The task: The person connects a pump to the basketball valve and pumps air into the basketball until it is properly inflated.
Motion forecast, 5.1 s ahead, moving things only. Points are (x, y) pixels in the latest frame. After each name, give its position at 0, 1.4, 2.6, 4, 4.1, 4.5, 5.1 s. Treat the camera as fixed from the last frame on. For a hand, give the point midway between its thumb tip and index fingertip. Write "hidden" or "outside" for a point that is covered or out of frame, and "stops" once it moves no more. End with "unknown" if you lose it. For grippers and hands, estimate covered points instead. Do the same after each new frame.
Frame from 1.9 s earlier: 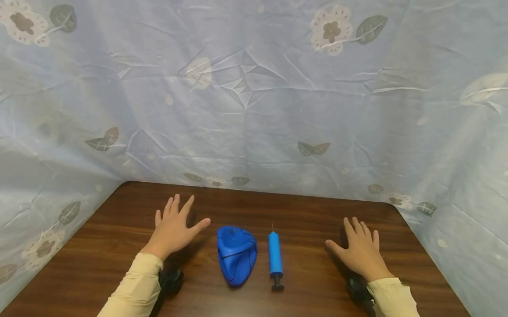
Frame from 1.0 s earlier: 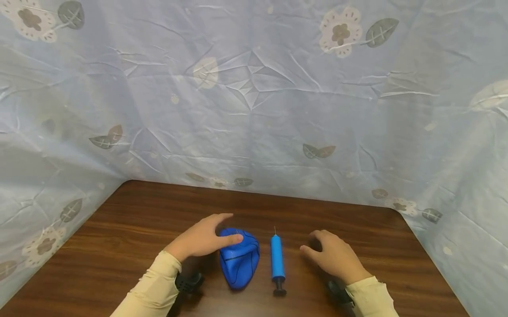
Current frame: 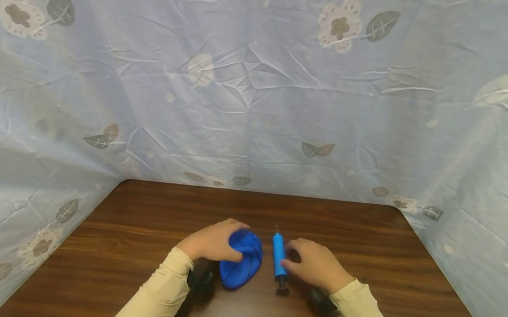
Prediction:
deflated blue basketball: (241, 259) (236, 247) (235, 235) (238, 223) (238, 224) (235, 236) (234, 220)
light blue hand pump: (279, 258) (294, 246) (298, 245) stops
left hand: (246, 241) (245, 244) (240, 225) (246, 222) (246, 222) (235, 231) (241, 228)
right hand: (281, 256) (296, 251) (303, 249) stops

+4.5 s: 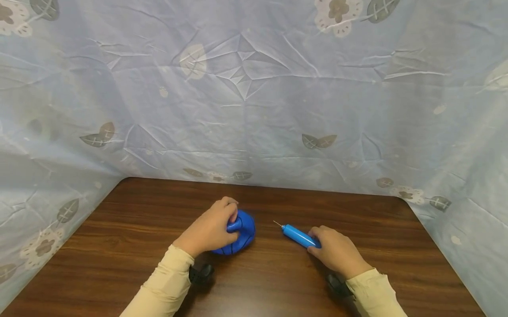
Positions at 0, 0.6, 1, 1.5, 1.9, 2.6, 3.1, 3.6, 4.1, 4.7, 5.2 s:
deflated blue basketball: (235, 232) (234, 216) (238, 239) (240, 225) (240, 222) (241, 214) (239, 235) (232, 237) (231, 235) (238, 223) (236, 224)
light blue hand pump: (302, 238) (302, 237) (302, 237) (302, 237) (303, 237) (304, 235) (305, 235) (306, 236) (306, 234) (302, 218) (295, 219)
left hand: (235, 227) (241, 224) (248, 222) (248, 217) (247, 220) (242, 219) (247, 230) (239, 230) (233, 226) (243, 212) (243, 206)
right hand: (307, 244) (307, 243) (307, 243) (308, 244) (308, 243) (309, 241) (309, 241) (311, 242) (310, 240) (305, 222) (301, 220)

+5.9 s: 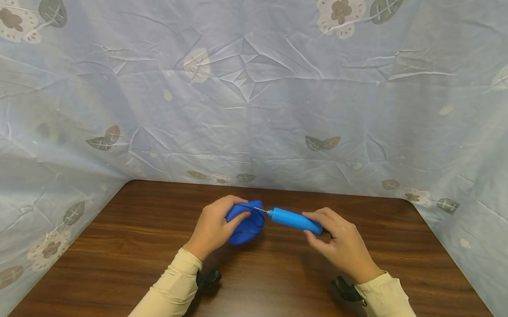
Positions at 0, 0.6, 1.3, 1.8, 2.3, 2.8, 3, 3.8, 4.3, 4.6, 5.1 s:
deflated blue basketball: (243, 222) (244, 222) (242, 221) (243, 223) (243, 226) (243, 228) (243, 229) (246, 230) (242, 238) (241, 236) (243, 224)
light blue hand pump: (296, 221) (294, 223) (294, 224) (295, 223) (295, 222) (295, 225) (294, 225) (293, 228) (290, 231) (292, 229) (298, 224)
left hand: (248, 208) (251, 210) (253, 212) (253, 212) (254, 211) (254, 216) (255, 217) (258, 219) (255, 223) (253, 222) (250, 215)
right hand: (303, 223) (301, 225) (299, 226) (302, 225) (303, 225) (301, 226) (300, 227) (297, 228) (294, 233) (296, 231) (301, 225)

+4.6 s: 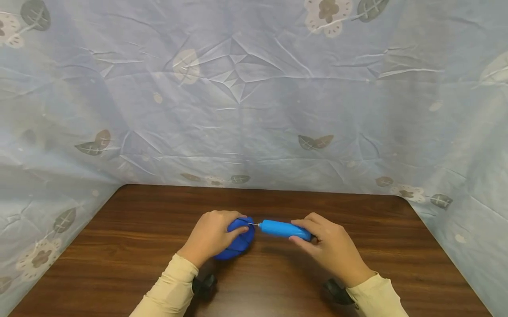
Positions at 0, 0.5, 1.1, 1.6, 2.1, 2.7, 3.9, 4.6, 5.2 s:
deflated blue basketball: (236, 238) (237, 226) (237, 221) (238, 221) (240, 227) (243, 231) (244, 232) (245, 238) (243, 243)
left hand: (248, 224) (244, 217) (243, 216) (245, 217) (248, 222) (253, 227) (258, 232) stops

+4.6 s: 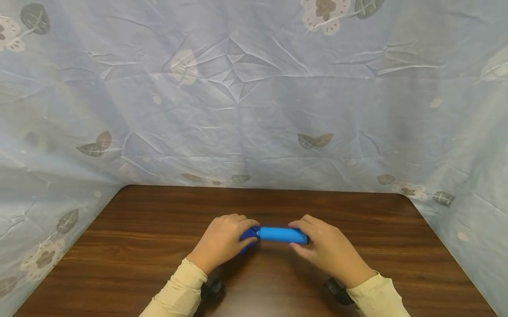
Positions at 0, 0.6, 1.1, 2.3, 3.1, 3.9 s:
deflated blue basketball: (245, 238) (243, 242) (240, 239) (240, 229) (233, 209) (222, 204)
light blue hand pump: (284, 235) (286, 238) (290, 236) (290, 234) (270, 233) (265, 225)
left hand: (258, 233) (256, 232) (244, 230) (235, 219) (232, 195) (265, 229)
right hand: (289, 236) (293, 240) (299, 238) (299, 237) (287, 244) (283, 241)

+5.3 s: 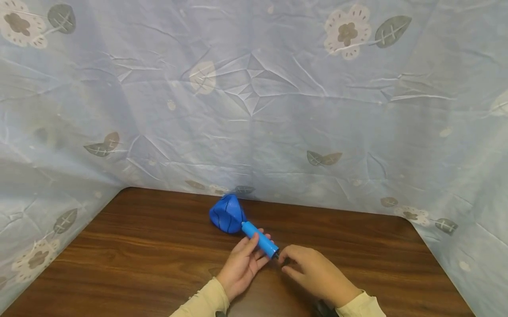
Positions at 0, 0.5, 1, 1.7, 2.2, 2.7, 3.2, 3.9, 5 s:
deflated blue basketball: (228, 214) (228, 214) (220, 205) (228, 218) (220, 210) (216, 207) (214, 209) (227, 218) (214, 208)
light blue hand pump: (261, 240) (262, 241) (242, 229) (265, 245) (246, 231) (240, 230) (240, 229) (264, 246) (237, 230)
left hand: (259, 230) (259, 230) (238, 218) (262, 235) (245, 221) (237, 217) (239, 218) (263, 234) (234, 218)
right hand: (280, 265) (282, 271) (288, 281) (286, 265) (285, 271) (291, 277) (292, 275) (284, 270) (282, 280)

